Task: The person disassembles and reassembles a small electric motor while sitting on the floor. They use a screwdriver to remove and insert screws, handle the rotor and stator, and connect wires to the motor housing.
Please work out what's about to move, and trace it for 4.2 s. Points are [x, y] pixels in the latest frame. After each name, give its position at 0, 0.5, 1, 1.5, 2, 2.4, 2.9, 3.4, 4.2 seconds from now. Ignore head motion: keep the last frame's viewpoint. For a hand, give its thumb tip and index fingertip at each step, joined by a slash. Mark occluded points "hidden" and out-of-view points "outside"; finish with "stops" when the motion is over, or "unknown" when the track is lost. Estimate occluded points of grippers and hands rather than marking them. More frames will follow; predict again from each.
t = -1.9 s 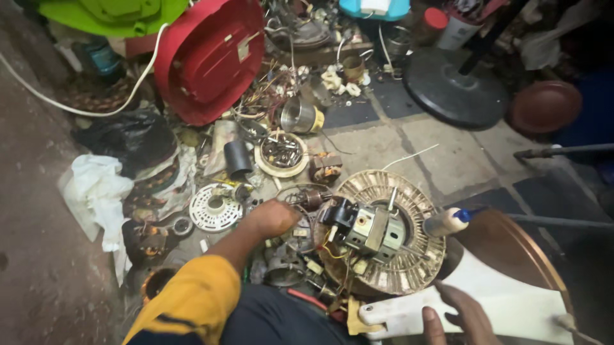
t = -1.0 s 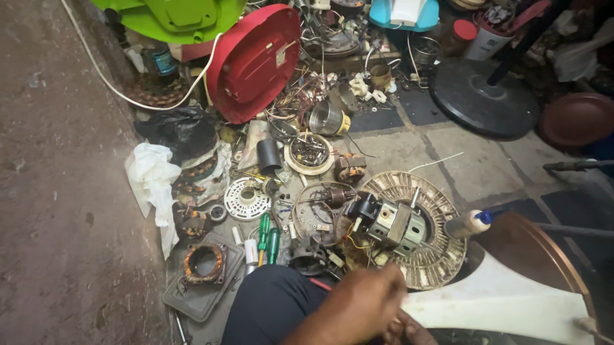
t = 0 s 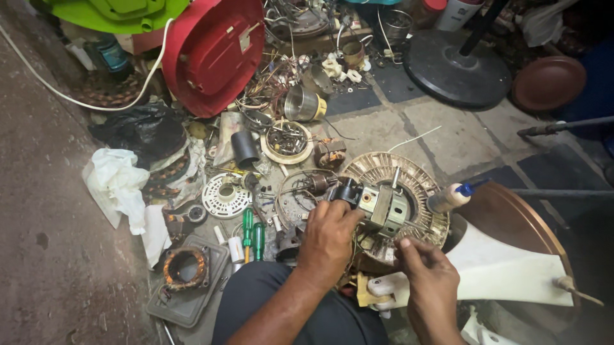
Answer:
left hand: [347, 225]/[361, 212] [357, 227]/[369, 211] [360, 225]/[359, 214] [360, 228]/[356, 220] [358, 227]/[356, 220] [363, 232]/[363, 221] stops
right hand: [408, 245]/[405, 242] [398, 234]/[399, 234] [399, 231]/[400, 236] [406, 232]/[405, 233] [405, 235]/[406, 239] [394, 237]/[397, 230] [385, 235]/[390, 226] [390, 237]/[392, 225] [391, 237]/[398, 231]

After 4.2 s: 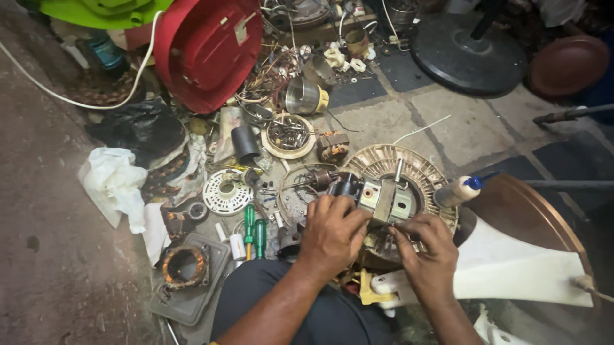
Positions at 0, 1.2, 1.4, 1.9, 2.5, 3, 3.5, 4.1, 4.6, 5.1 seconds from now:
left hand: [365, 228]/[368, 214] [366, 230]/[370, 217] [365, 228]/[368, 216] [367, 227]/[368, 213] [366, 223]/[369, 213] [365, 225]/[370, 213] [364, 224]/[371, 215] [364, 225]/[367, 211] [359, 222]/[366, 210] [317, 185]/[318, 171]

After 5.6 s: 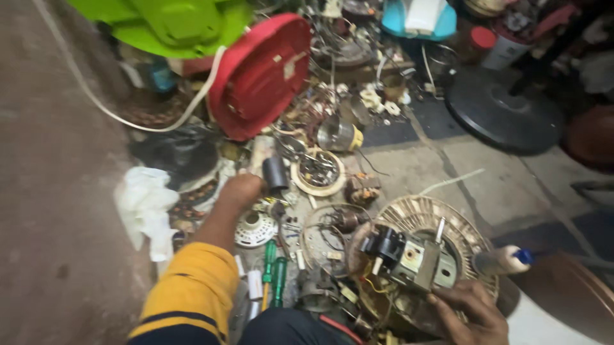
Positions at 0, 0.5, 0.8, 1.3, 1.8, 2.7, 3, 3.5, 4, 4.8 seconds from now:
yellow tester screwdriver: hidden hidden hidden [328, 235] [356, 252] [355, 254] [356, 255] [364, 268] stops
left hand: [260, 197]/[264, 195] [271, 195]/[272, 195] [270, 200]/[270, 198] [317, 225]/[308, 207] [345, 243]/[338, 232] [342, 245]/[336, 235] [347, 241]/[339, 233] [355, 268]/[360, 254] [348, 271]/[356, 259] [348, 269]/[355, 261]

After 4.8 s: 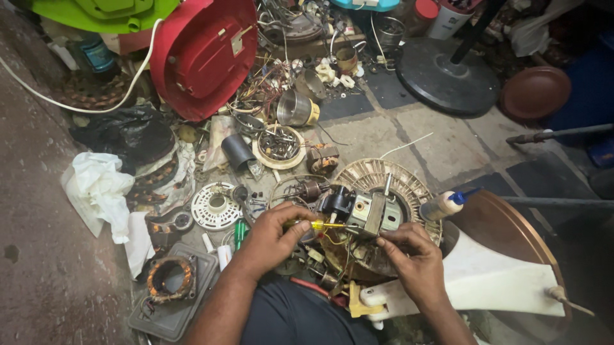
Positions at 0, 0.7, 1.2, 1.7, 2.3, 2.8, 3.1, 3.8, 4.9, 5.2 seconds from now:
left hand: [308, 227]/[314, 219] [309, 228]/[317, 214] [301, 224]/[322, 204] [309, 222]/[324, 208] [316, 223]/[324, 209] [320, 228]/[324, 206] [322, 230]/[325, 204] [323, 233]/[325, 211] [316, 223]/[318, 204] [322, 228]/[314, 212]

